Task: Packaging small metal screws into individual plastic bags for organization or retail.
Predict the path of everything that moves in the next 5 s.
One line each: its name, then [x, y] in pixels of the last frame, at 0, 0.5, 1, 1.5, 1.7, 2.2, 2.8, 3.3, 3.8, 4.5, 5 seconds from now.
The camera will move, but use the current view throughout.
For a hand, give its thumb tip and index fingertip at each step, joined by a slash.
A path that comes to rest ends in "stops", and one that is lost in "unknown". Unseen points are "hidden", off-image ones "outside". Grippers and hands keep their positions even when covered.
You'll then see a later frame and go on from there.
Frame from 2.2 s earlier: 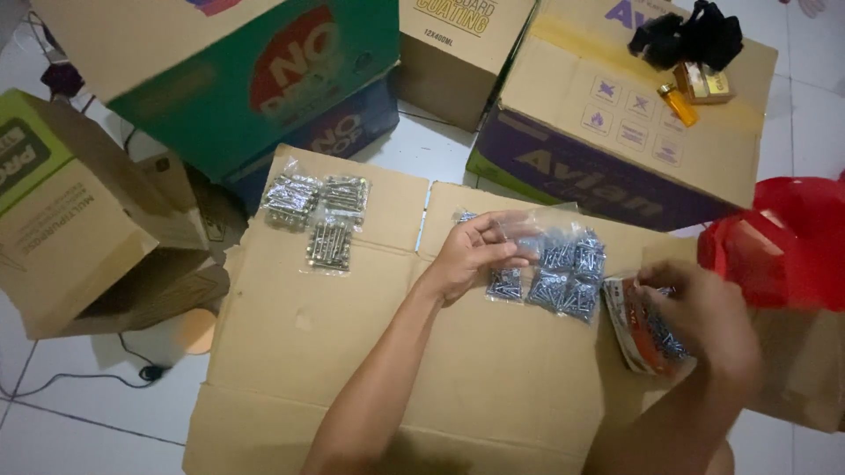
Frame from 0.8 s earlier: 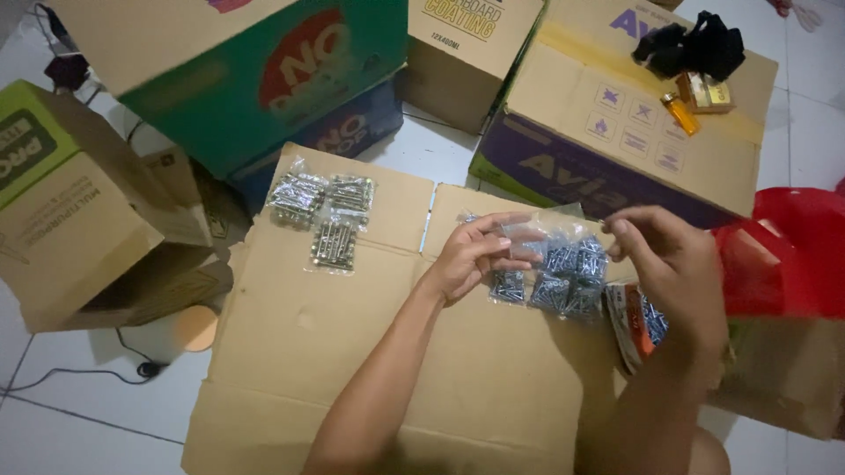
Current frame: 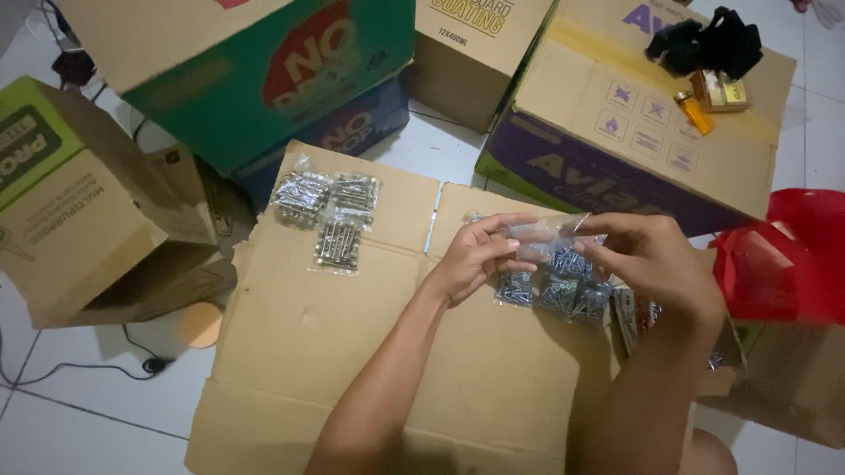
small clear plastic bag: [545, 237] [545, 236] [546, 245] [541, 250] [542, 257] [544, 330] [534, 357] [530, 357] [539, 363] [555, 366] [543, 359]
left hand: [515, 246]/[533, 219] [515, 249]/[532, 220] [527, 264]/[534, 223] [527, 277]/[539, 236] [532, 284]/[543, 236] [538, 351]/[540, 304] [522, 358]/[525, 333] [527, 369]/[525, 327] [530, 367]/[533, 337] stops
right hand: [581, 251]/[576, 234] [567, 268]/[566, 239] [564, 269]/[542, 258] [556, 281]/[541, 272] [557, 289]/[545, 281] [580, 376]/[569, 366] [654, 344]/[649, 324] [640, 319]/[645, 304] [665, 324]/[674, 317] [594, 383]/[596, 361] [629, 360]/[624, 338]

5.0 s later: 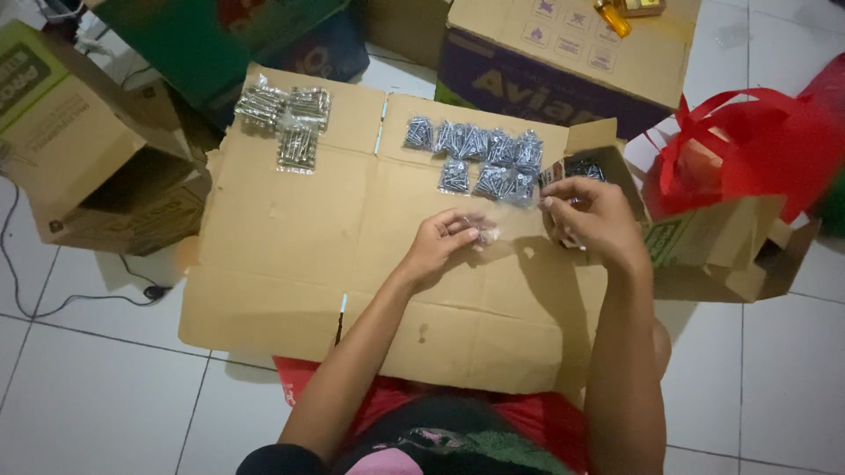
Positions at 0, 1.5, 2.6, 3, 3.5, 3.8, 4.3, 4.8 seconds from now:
left hand: [474, 232]/[478, 213] [471, 231]/[475, 210] [480, 244]/[482, 212] [476, 241]/[477, 210] [482, 248]/[479, 209] stops
right hand: [549, 210]/[545, 195] [499, 236]/[484, 235] [498, 229]/[500, 226] [568, 180]/[569, 173] [578, 205]/[582, 195] [583, 214]/[585, 206] [583, 211]/[585, 204] [600, 206]/[600, 193]

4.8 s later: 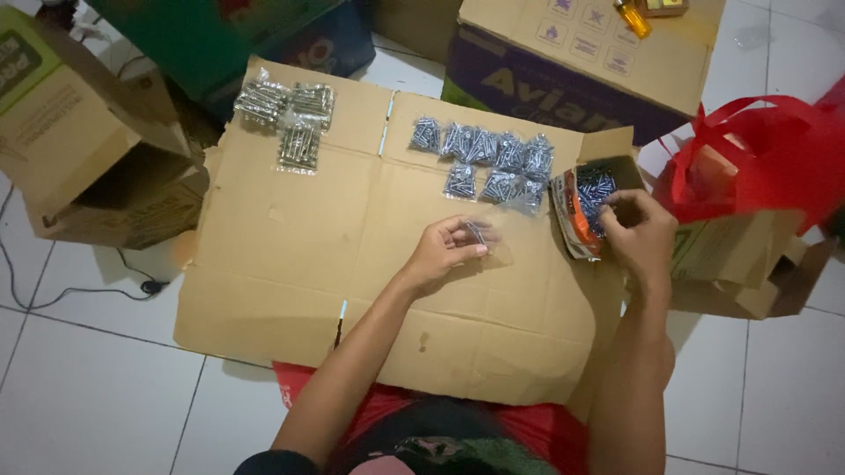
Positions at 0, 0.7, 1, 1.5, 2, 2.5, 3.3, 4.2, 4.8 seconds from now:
left hand: [486, 253]/[485, 221] [486, 257]/[489, 226] [487, 257]/[492, 225] [486, 259]/[492, 234] [486, 255]/[490, 233] [483, 259]/[488, 236] [485, 272]/[493, 231] [482, 250]/[482, 213] [480, 248]/[477, 224]
right hand: [607, 215]/[608, 202] [543, 254]/[535, 236] [531, 262]/[517, 247] [528, 256]/[515, 244] [518, 259]/[517, 245] [505, 270]/[496, 261] [506, 260]/[504, 261] [591, 205]/[609, 202] [610, 206]/[617, 198]

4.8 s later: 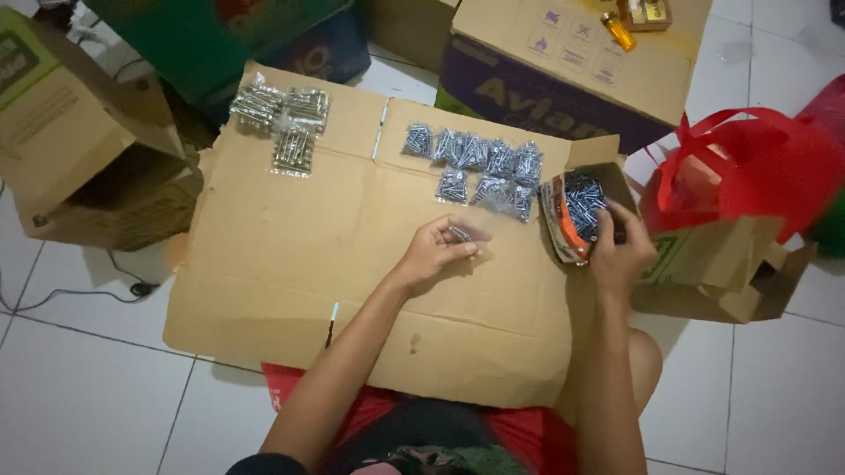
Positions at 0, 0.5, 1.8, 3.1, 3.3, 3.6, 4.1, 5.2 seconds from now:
right hand: [601, 211]/[608, 204] [523, 236]/[523, 227] [490, 245]/[486, 236] [490, 249]/[490, 236] [491, 247]/[491, 232] [495, 245]/[492, 230] [491, 241]/[487, 228] [492, 234]/[485, 226]

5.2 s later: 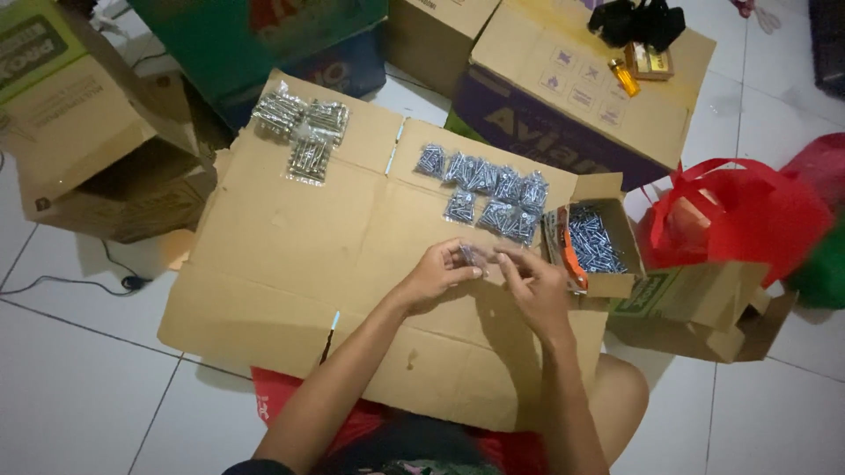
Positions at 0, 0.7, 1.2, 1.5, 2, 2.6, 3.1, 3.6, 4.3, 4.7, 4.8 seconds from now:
small clear plastic bag: [482, 259] [473, 258] [474, 254] [474, 252] [478, 255] [490, 262] [492, 265] [492, 263] [498, 264] [485, 261] [485, 261]
left hand: [482, 278]/[485, 251] [482, 278]/[483, 246] [480, 273]/[480, 239] [480, 270]/[479, 236] [481, 281]/[481, 238] [470, 255]/[485, 239] [472, 258]/[485, 243] [473, 257]/[485, 246] [481, 278]/[486, 241] stops
right hand: [502, 257]/[495, 249] [576, 255]/[584, 249] [585, 257]/[592, 249] [589, 253]/[592, 247] [557, 251]/[563, 243] [533, 256]/[524, 248] [508, 282]/[499, 266] [497, 283]/[493, 268] [552, 259]/[537, 264] [581, 257]/[587, 252] [579, 256]/[589, 252]

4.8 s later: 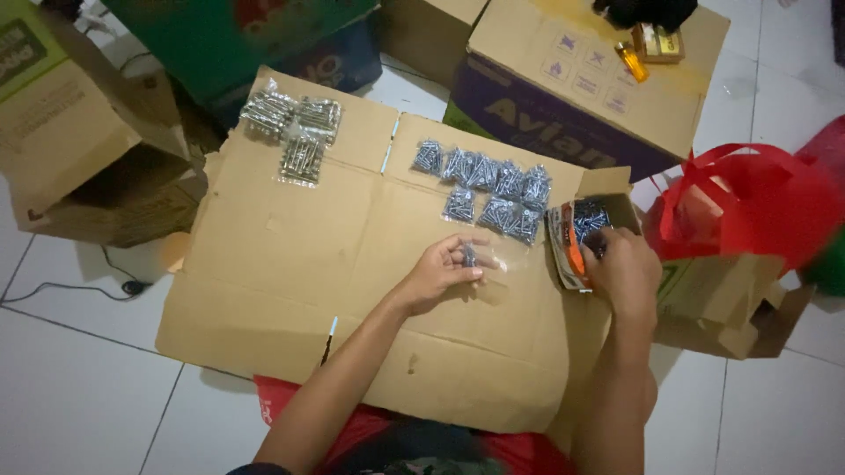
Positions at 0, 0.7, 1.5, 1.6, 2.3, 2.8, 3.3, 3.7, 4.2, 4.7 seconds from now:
small clear plastic bag: [485, 259] [528, 153] [519, 159] [518, 157] [504, 165] [498, 167] [496, 164] [498, 160] stops
left hand: [481, 276]/[485, 240] [514, 182]/[513, 136] [499, 181]/[506, 145] [500, 178]/[506, 145] [505, 179]/[508, 155] [509, 179]/[507, 154] [508, 177]/[506, 148] [505, 174]/[506, 149] [502, 169]/[506, 147] [506, 175]/[506, 149]
right hand: [583, 250]/[594, 246] [600, 211]/[609, 207] [557, 155]/[557, 143] [554, 151]/[556, 139] [518, 174]/[510, 159] [511, 162]/[507, 152] [506, 155]/[501, 144] [510, 145]/[504, 138] [512, 137]/[504, 143] [519, 136]/[516, 132]

